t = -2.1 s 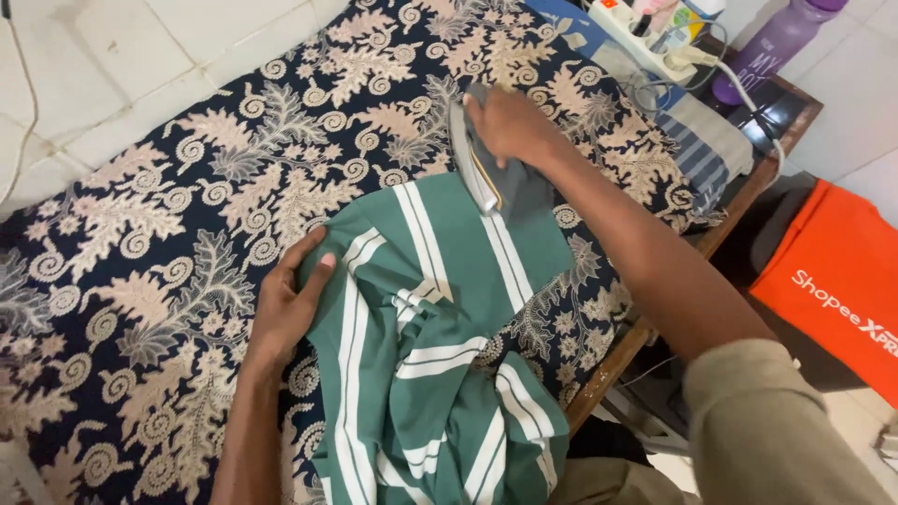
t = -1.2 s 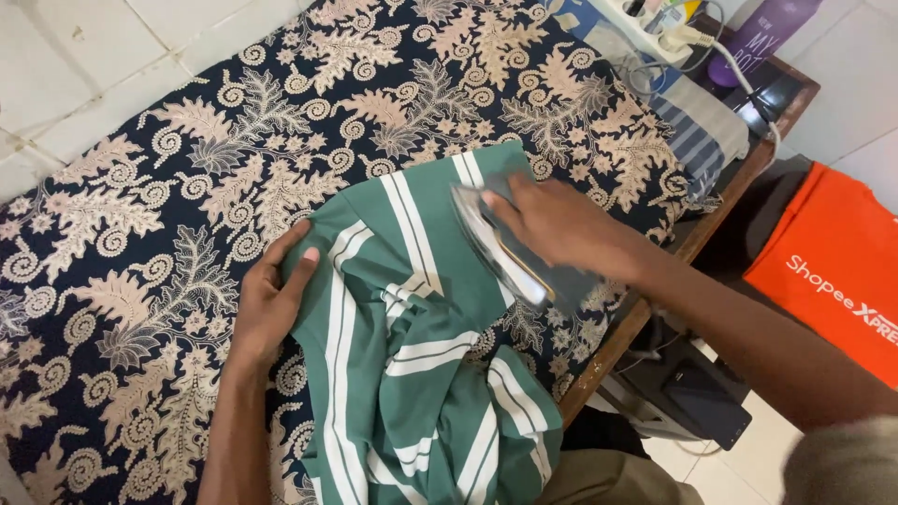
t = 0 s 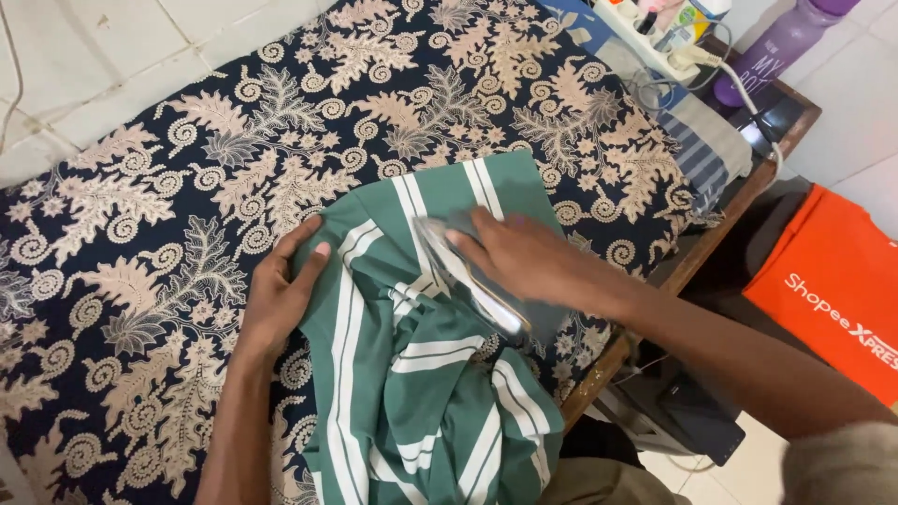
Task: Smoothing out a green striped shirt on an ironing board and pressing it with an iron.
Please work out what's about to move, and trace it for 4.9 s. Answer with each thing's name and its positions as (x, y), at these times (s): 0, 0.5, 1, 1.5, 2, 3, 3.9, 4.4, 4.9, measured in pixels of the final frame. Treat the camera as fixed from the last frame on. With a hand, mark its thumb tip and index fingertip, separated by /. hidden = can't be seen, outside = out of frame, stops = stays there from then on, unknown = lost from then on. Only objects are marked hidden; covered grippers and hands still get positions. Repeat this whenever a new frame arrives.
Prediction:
grey clothes iron: (498, 281) (404, 177) (507, 299) (389, 169) (502, 292) (457, 255) (386, 164) (518, 310) (411, 203)
right hand: (450, 246)/(471, 233) (350, 139)/(379, 137) (472, 264)/(486, 253) (335, 124)/(368, 134) (464, 264)/(476, 238) (409, 214)/(429, 210) (345, 112)/(362, 131) (483, 283)/(498, 272) (360, 164)/(391, 168)

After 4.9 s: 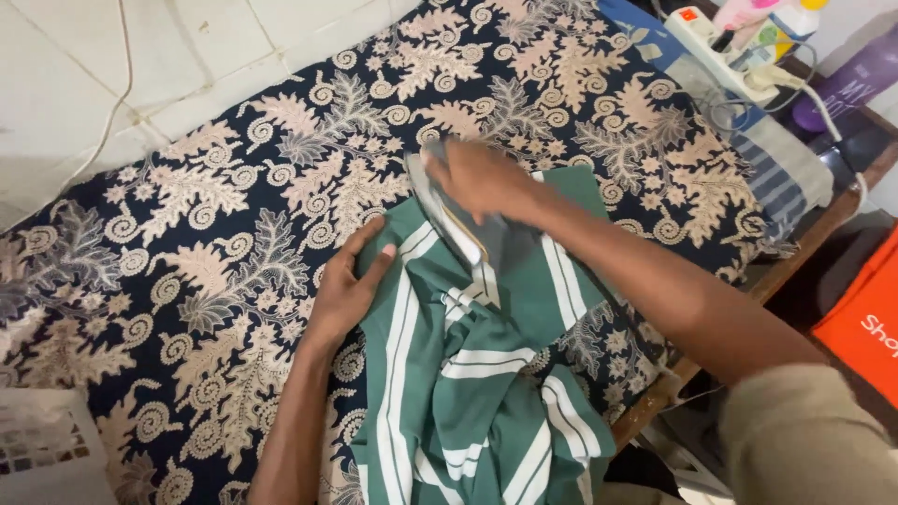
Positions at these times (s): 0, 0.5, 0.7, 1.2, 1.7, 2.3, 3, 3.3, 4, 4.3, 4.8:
grey clothes iron: (467, 206) (485, 226) (558, 311) (490, 239) (476, 212) (541, 297) (474, 206) (557, 297) (458, 163) (550, 264) (530, 221)
right hand: (423, 165)/(450, 170) (438, 185)/(460, 188) (522, 277)/(541, 270) (442, 194)/(465, 203) (434, 172)/(449, 180) (507, 259)/(519, 249) (436, 166)/(458, 170) (526, 264)/(541, 254) (426, 112)/(440, 130) (513, 223)/(534, 213) (492, 177)/(514, 176)

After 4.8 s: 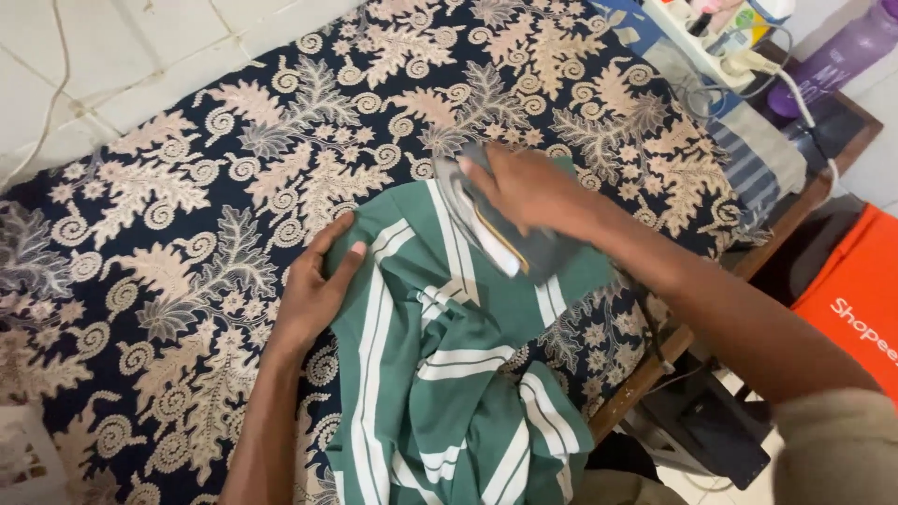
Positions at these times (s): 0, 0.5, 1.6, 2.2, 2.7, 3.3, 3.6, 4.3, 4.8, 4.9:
grey clothes iron: (505, 213) (484, 179) (500, 146) (606, 286) (539, 124) (622, 288) (605, 241) (596, 204) (601, 243) (572, 201)
right hand: (464, 169)/(488, 167) (440, 131)/(457, 133) (472, 92)/(485, 104) (585, 250)/(606, 238) (508, 71)/(531, 94) (609, 245)/(622, 245) (583, 185)/(604, 185) (568, 144)/(585, 156) (577, 192)/(594, 190) (545, 148)/(568, 152)

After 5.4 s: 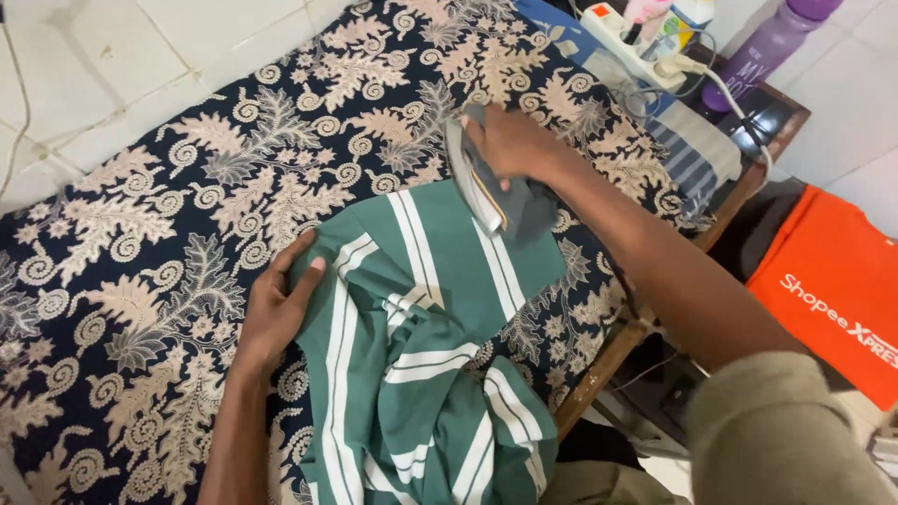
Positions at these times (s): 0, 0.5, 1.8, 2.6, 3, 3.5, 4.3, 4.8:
grey clothes iron: (498, 173) (550, 285) (535, 298) (437, 236) (501, 315) (384, 190) (476, 292) (362, 163)
right hand: (468, 125)/(486, 137) (521, 244)/(545, 251) (500, 263)/(519, 260) (390, 203)/(413, 201) (464, 293)/(484, 275) (332, 151)/(365, 150) (436, 270)/(457, 258) (315, 117)/(335, 103)

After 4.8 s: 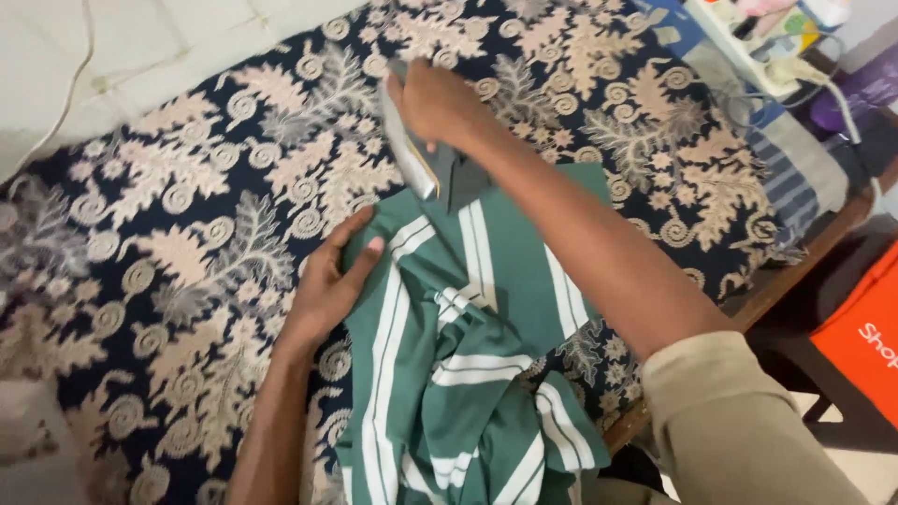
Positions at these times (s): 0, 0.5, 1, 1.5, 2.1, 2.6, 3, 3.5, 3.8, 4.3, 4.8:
grey clothes iron: (432, 137) (517, 269) (511, 265) (449, 164) (553, 313) (446, 157) (532, 288) (493, 247) (449, 162) (582, 347) (486, 227)
right hand: (393, 81)/(413, 67) (480, 235)/(502, 226) (471, 229)/(489, 212) (410, 111)/(430, 114) (517, 284)/(529, 263) (401, 107)/(429, 116) (494, 253)/(507, 236) (455, 210)/(473, 202) (406, 113)/(433, 122) (545, 317)/(563, 291) (435, 180)/(463, 185)

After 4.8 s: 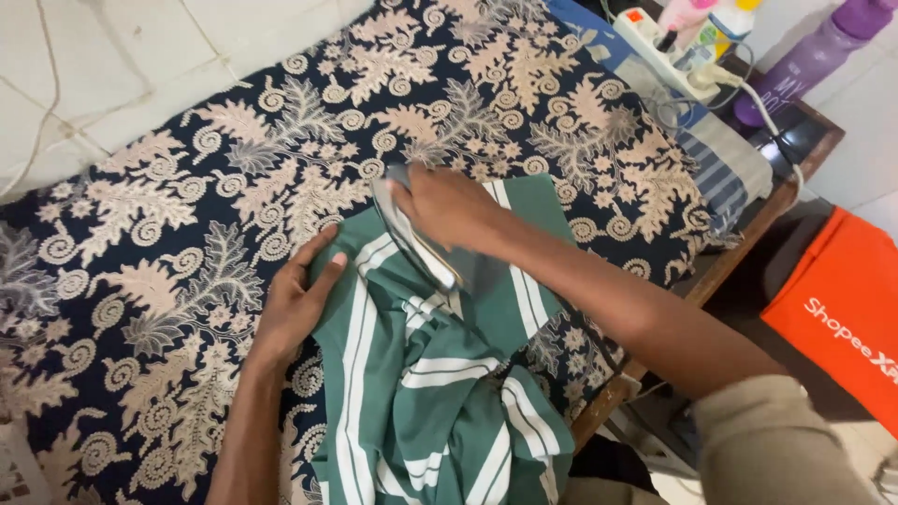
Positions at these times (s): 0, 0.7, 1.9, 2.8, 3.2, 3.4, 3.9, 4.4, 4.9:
grey clothes iron: (439, 230) (514, 309) (500, 284) (438, 194) (550, 309) (508, 265) (454, 165) (594, 305) (475, 155)
right hand: (385, 190)/(415, 194) (473, 290)/(485, 267) (464, 252)/(483, 242) (395, 153)/(419, 153) (518, 285)/(539, 263) (474, 229)/(500, 229) (414, 117)/(437, 123) (571, 279)/(590, 267) (439, 111)/(460, 116)

